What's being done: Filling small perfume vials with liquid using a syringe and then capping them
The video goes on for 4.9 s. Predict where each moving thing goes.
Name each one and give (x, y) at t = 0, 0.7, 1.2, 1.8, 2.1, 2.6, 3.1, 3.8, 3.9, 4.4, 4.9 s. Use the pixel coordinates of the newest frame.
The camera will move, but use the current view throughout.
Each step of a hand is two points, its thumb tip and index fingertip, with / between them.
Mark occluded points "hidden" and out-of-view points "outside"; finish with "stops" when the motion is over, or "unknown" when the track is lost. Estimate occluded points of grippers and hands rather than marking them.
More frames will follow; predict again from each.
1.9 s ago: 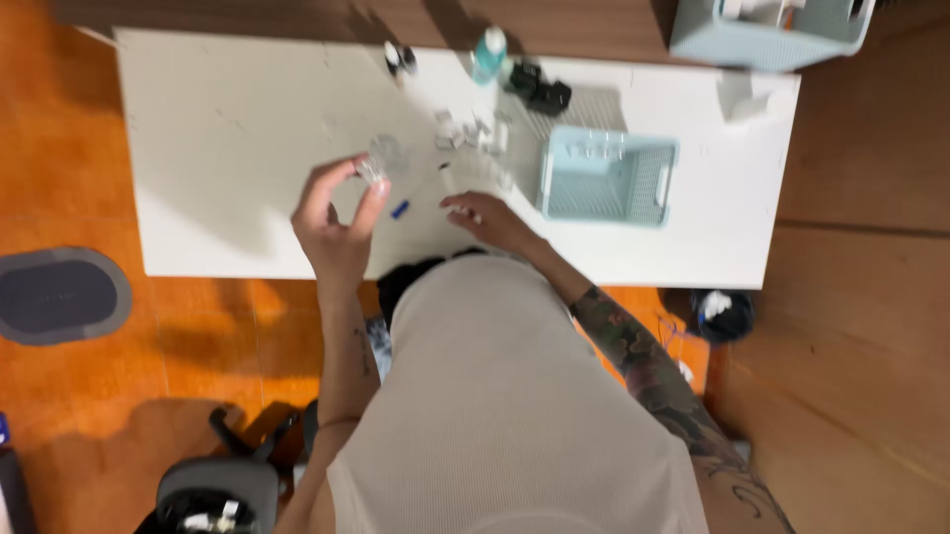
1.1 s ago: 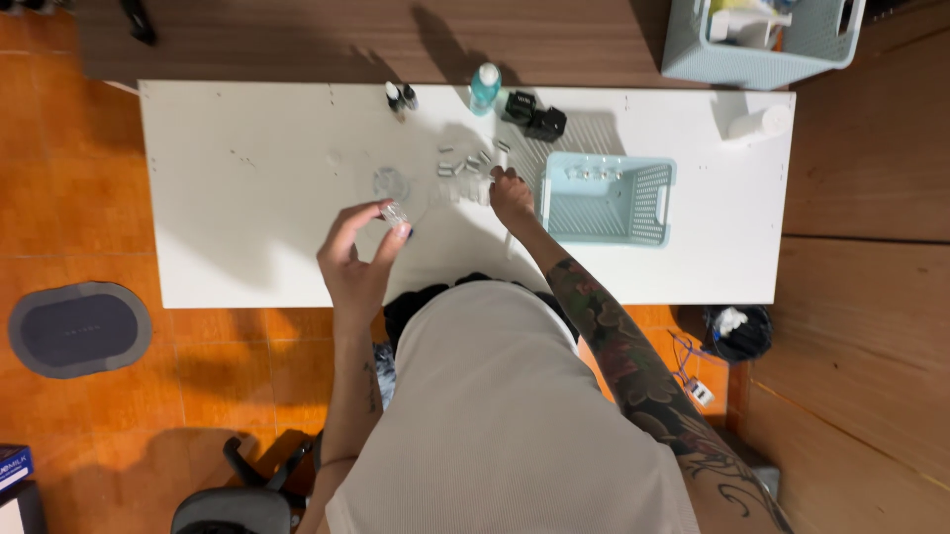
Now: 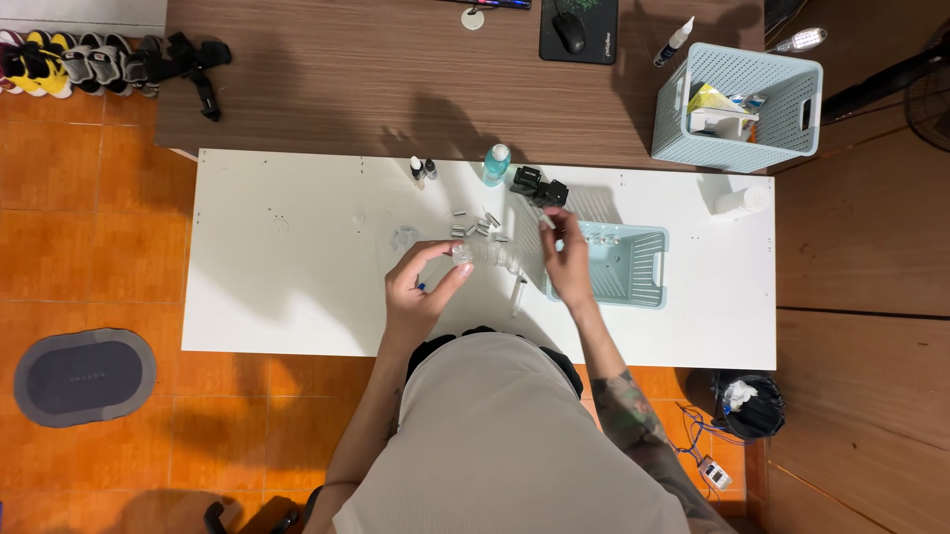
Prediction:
small clear glass vial: (462, 254) (496, 263) (506, 262) stops
silver spray cap with tube: (548, 221) (581, 238) (580, 235) (571, 236) (566, 237) (566, 239) (548, 250) (527, 261) stops
left hand: (470, 267)/(458, 246) (503, 275)/(497, 251) (512, 274)/(506, 250) (517, 273)/(514, 248) stops
right hand: (545, 226)/(547, 212) (572, 245)/(582, 225) (579, 242)/(591, 215) (567, 244)/(575, 219) (563, 244)/(569, 219) (563, 245)/(571, 220) (547, 257)/(549, 235) (521, 271)/(519, 249) (530, 267)/(515, 248) stops

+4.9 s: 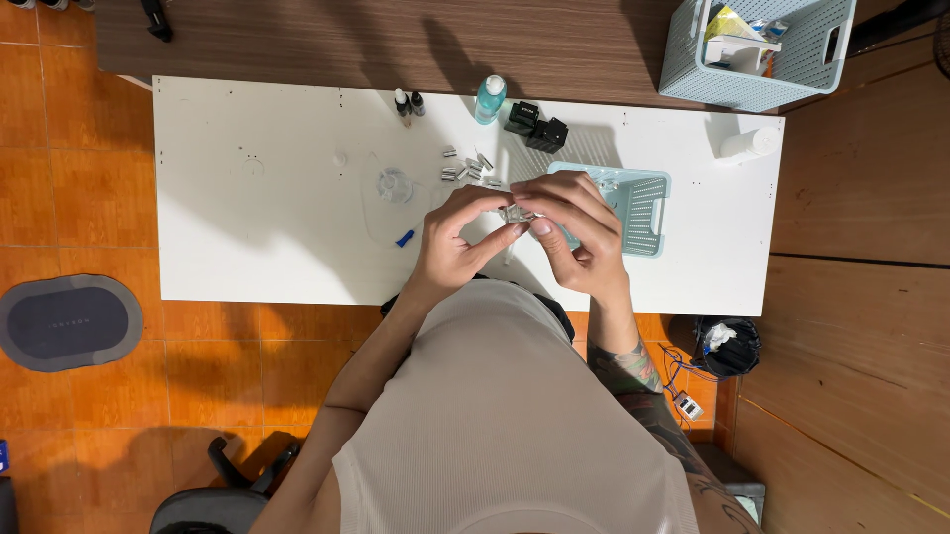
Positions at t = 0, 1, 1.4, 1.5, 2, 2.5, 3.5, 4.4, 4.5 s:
silver spray cap with tube: (528, 214) (530, 212) (531, 218) (532, 214) (532, 214) (537, 207) (541, 215) (539, 197) (545, 197)
right hand: (533, 218)/(516, 202) (533, 220)/(517, 199) (520, 227)/(521, 204) (536, 223)/(519, 200) (522, 219)/(520, 197) (519, 213)/(528, 195) (522, 222)/(538, 200) (545, 207)/(543, 170) (545, 202)/(543, 168)

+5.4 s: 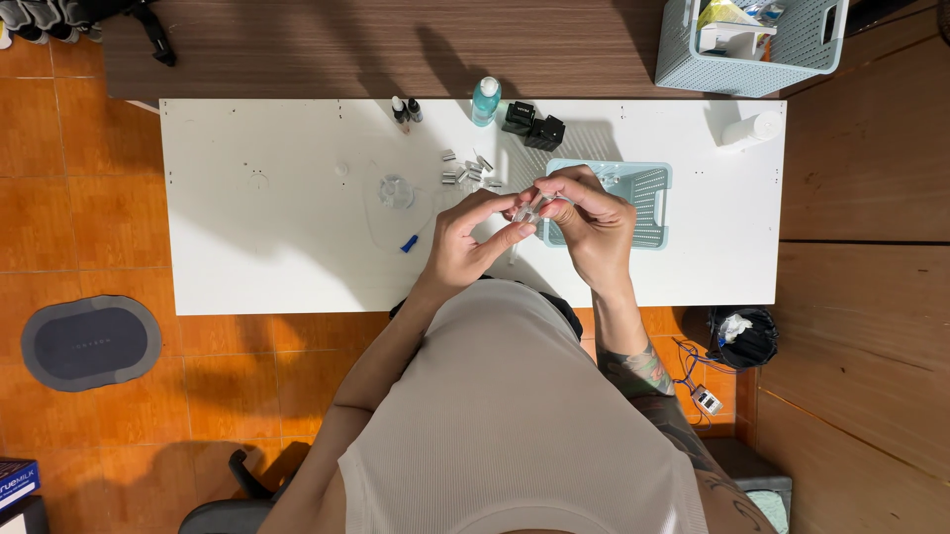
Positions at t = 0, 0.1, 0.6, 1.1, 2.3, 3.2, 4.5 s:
small clear glass vial: (524, 214) (525, 213) (522, 219) (523, 222) (592, 186) (575, 183) (555, 176)
silver spray cap with tube: (539, 200) (540, 201) (538, 213) (543, 219) (596, 184) (574, 177) (555, 171)
left hand: (529, 227)/(526, 196) (528, 227)/(527, 198) (529, 231)/(525, 205) (531, 230)/(527, 208) (489, 215)/(481, 182) (499, 222)/(494, 192) (431, 231)/(427, 221)
right hand: (535, 206)/(534, 186) (535, 206)/(535, 186) (534, 219)/(539, 197) (536, 226)/(538, 209) (580, 183)/(585, 173) (564, 182)/(570, 174) (525, 231)/(521, 225)

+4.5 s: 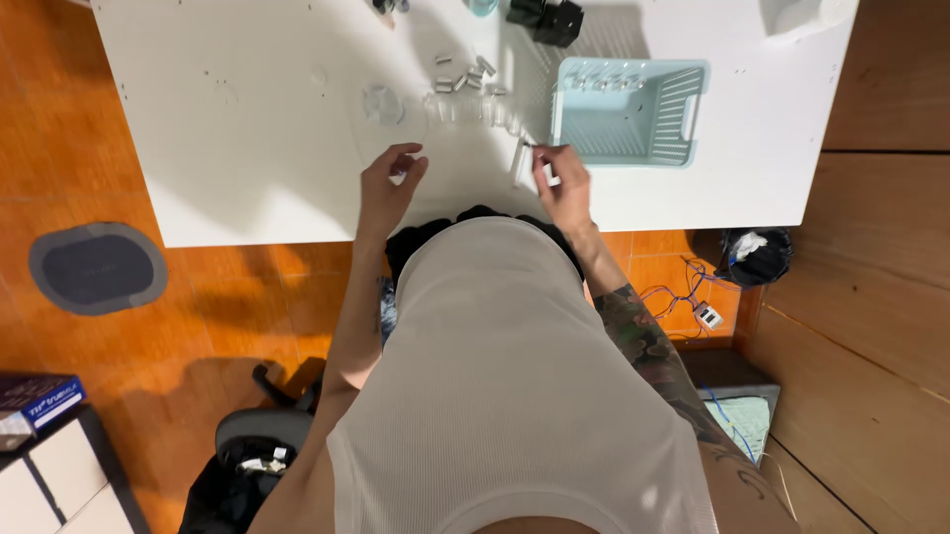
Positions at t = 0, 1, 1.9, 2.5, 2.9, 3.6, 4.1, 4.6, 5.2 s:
long thin needle: hidden hidden (483, 124) (494, 134) (494, 133) (495, 131) (500, 130) (519, 115) (541, 100)
left hand: (427, 161)/(421, 149) (419, 144)/(415, 145) (458, 155)/(467, 149) (458, 157)/(470, 156) (456, 154)/(470, 153) (455, 151)/(470, 151) (451, 147)/(472, 135) (452, 149)/(470, 126) (452, 155)/(453, 110)
right hand: (535, 159)/(530, 151) (487, 171)/(494, 158) (498, 108)/(493, 98) (514, 116)/(511, 106) (515, 117)/(511, 106) (517, 113)/(512, 104) (519, 114)/(514, 105) (521, 112)/(517, 103) (532, 109)/(527, 100)

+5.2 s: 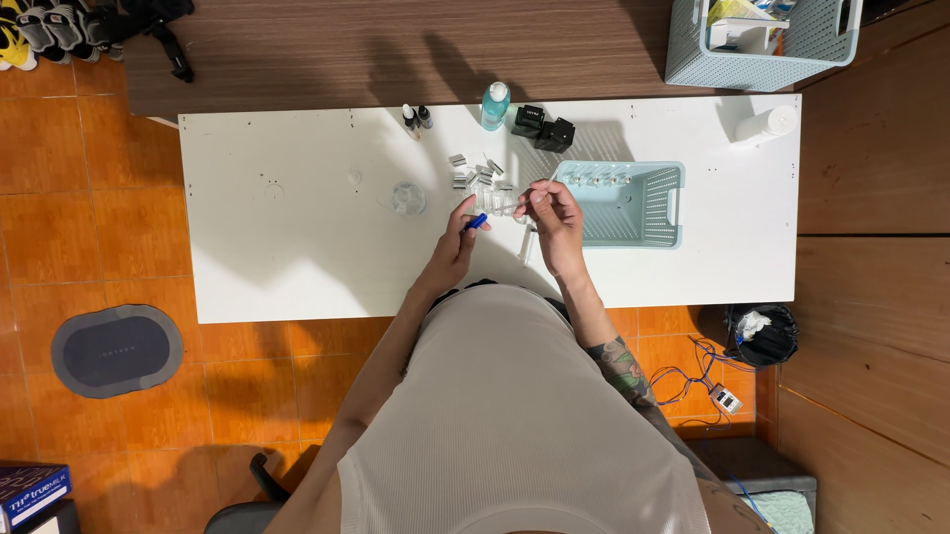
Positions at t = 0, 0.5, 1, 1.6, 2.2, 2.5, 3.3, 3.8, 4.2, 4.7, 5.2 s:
plastic syringe: (525, 243) (525, 243) (508, 222) (540, 233) (542, 235) (539, 233) (531, 188) (529, 192) (532, 199) (534, 209) (529, 222)
left hand: (469, 232)/(470, 196) (488, 221)/(493, 198) (472, 201)/(486, 200) (453, 201)/(467, 194) (460, 205)/(475, 200) (459, 204)/(474, 199) (465, 204)/(480, 199) (466, 203)/(481, 195) (463, 202)/(482, 200) (470, 197)/(481, 193) (480, 207)/(486, 207)
right hand: (536, 194)/(532, 187) (498, 222)/(497, 213) (499, 228)/(504, 213) (518, 266)/(524, 239) (533, 262)/(532, 252) (524, 258)/(522, 246) (533, 204)/(526, 191) (539, 210)/(527, 196) (535, 211)/(528, 199) (537, 219)/(533, 205) (527, 229)/(527, 214)

